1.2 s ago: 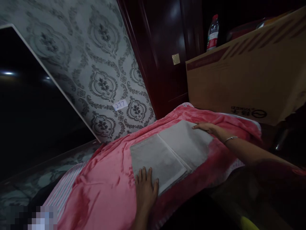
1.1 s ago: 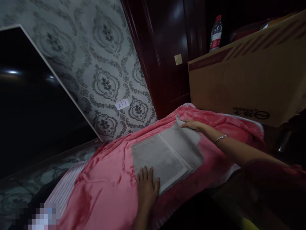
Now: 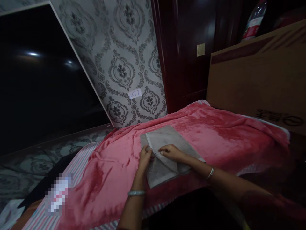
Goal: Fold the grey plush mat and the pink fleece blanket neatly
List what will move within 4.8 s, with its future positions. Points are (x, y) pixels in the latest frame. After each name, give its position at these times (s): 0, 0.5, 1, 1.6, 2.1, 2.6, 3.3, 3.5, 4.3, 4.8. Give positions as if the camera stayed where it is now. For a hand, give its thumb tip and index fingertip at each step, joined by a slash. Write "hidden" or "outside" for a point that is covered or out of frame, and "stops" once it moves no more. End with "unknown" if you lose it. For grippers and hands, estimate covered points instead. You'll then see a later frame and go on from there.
left hand: (151, 148)/(149, 145) (152, 143)/(151, 135) (154, 156)/(151, 143) (156, 136)/(156, 132) (156, 137)/(156, 133) (153, 150)/(149, 142) (155, 154)/(150, 145) (156, 154)/(151, 144) (154, 149)/(153, 143) (161, 138)/(159, 133)
right hand: (161, 154)/(157, 152) (176, 146)/(172, 144) (165, 144)/(163, 136) (156, 161)/(151, 152) (170, 180)/(159, 169) (188, 145)/(186, 144) (183, 142)/(184, 143) (182, 140)/(183, 142) (167, 166)/(161, 154) (163, 170)/(155, 159)

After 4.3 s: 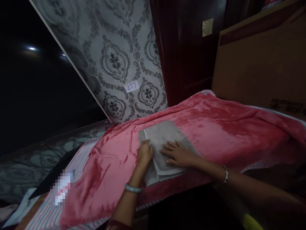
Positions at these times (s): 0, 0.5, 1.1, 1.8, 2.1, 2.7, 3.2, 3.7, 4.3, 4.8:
grey plush mat: (165, 149) (167, 151) (167, 151) (166, 149) (164, 149) (167, 149) (164, 143) (163, 141) (165, 149) (164, 149)
left hand: (151, 146)/(150, 139) (159, 134)/(157, 128) (159, 133)/(157, 128) (163, 148)/(163, 139) (156, 159)/(160, 153) (144, 173)/(157, 165) (151, 161)/(153, 155) (127, 109)/(125, 104) (158, 139)/(154, 131) (157, 151)/(156, 142)
right hand: (164, 164)/(159, 151) (160, 168)/(152, 156) (165, 189)/(151, 176) (171, 159)/(167, 148) (179, 161)/(173, 152) (202, 155)/(189, 146) (193, 148)/(185, 143) (176, 84)/(175, 88) (165, 134)/(164, 126) (172, 143)/(169, 134)

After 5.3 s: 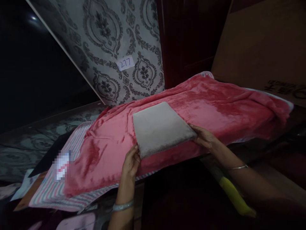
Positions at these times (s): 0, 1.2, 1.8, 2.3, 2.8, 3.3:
left hand: (139, 146)/(139, 145) (147, 143)/(145, 140) (141, 134)/(141, 131) (139, 119)/(139, 117) (140, 122)/(140, 120) (141, 140)/(141, 138)
right hand: (189, 126)/(186, 127) (173, 143)/(173, 136) (173, 147)/(173, 140) (173, 148)/(173, 140) (176, 148)/(176, 143) (175, 139)/(174, 137)

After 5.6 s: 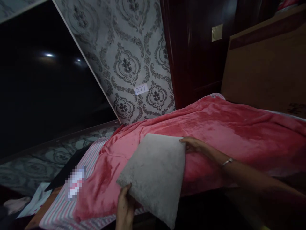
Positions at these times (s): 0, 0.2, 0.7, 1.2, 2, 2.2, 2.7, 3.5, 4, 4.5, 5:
grey plush mat: (156, 172) (157, 173) (160, 160) (174, 153) stops
left hand: (130, 183)/(129, 177) (130, 180)/(129, 177) (130, 156)/(127, 151) (145, 144)/(140, 139) (158, 143)/(153, 138) (158, 143)/(153, 138) (157, 142)/(153, 137) (146, 149)/(144, 143) (146, 158)/(144, 149) (146, 156)/(144, 148) (154, 169)/(151, 159)
right hand: (178, 142)/(179, 143) (170, 138)/(174, 139) (178, 130)/(177, 129) (194, 139)/(193, 131) (175, 132)/(175, 128) (181, 131)/(180, 127) (165, 153)/(163, 144) (163, 142)/(161, 135) (151, 144)/(150, 139) (185, 132)/(186, 127) (156, 167)/(153, 157)

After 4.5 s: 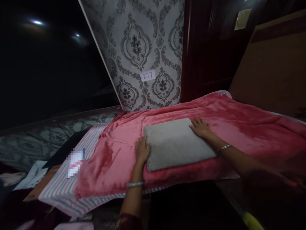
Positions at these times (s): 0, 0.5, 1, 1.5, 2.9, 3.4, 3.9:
grey plush mat: (175, 144) (175, 144) (175, 144) (175, 144) (178, 144) (177, 142) (189, 147)
left hand: (147, 144)/(145, 136) (155, 156)/(153, 147) (154, 157)/(152, 148) (155, 139)/(152, 132) (147, 139)/(144, 134) unknown
right hand: (189, 125)/(190, 120) (157, 155)/(154, 145) (200, 146)/(199, 138) (159, 132)/(155, 125) (207, 144)/(205, 138) (212, 139)/(209, 138) (197, 152)/(195, 151)

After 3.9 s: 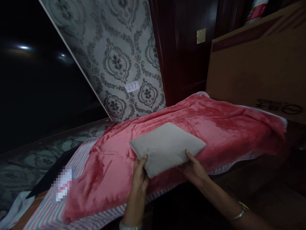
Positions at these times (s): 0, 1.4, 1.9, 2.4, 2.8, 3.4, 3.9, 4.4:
grey plush mat: (166, 148) (192, 162) (174, 148) (171, 146) (169, 147) (184, 129) outside hidden
left hand: (148, 157)/(147, 152) (157, 153)/(158, 156) unknown
right hand: (181, 152)/(180, 151) (203, 144)/(197, 142) (184, 135)/(181, 133) (184, 137)/(183, 135) (185, 139)/(181, 133) (191, 135)/(186, 129) outside unknown

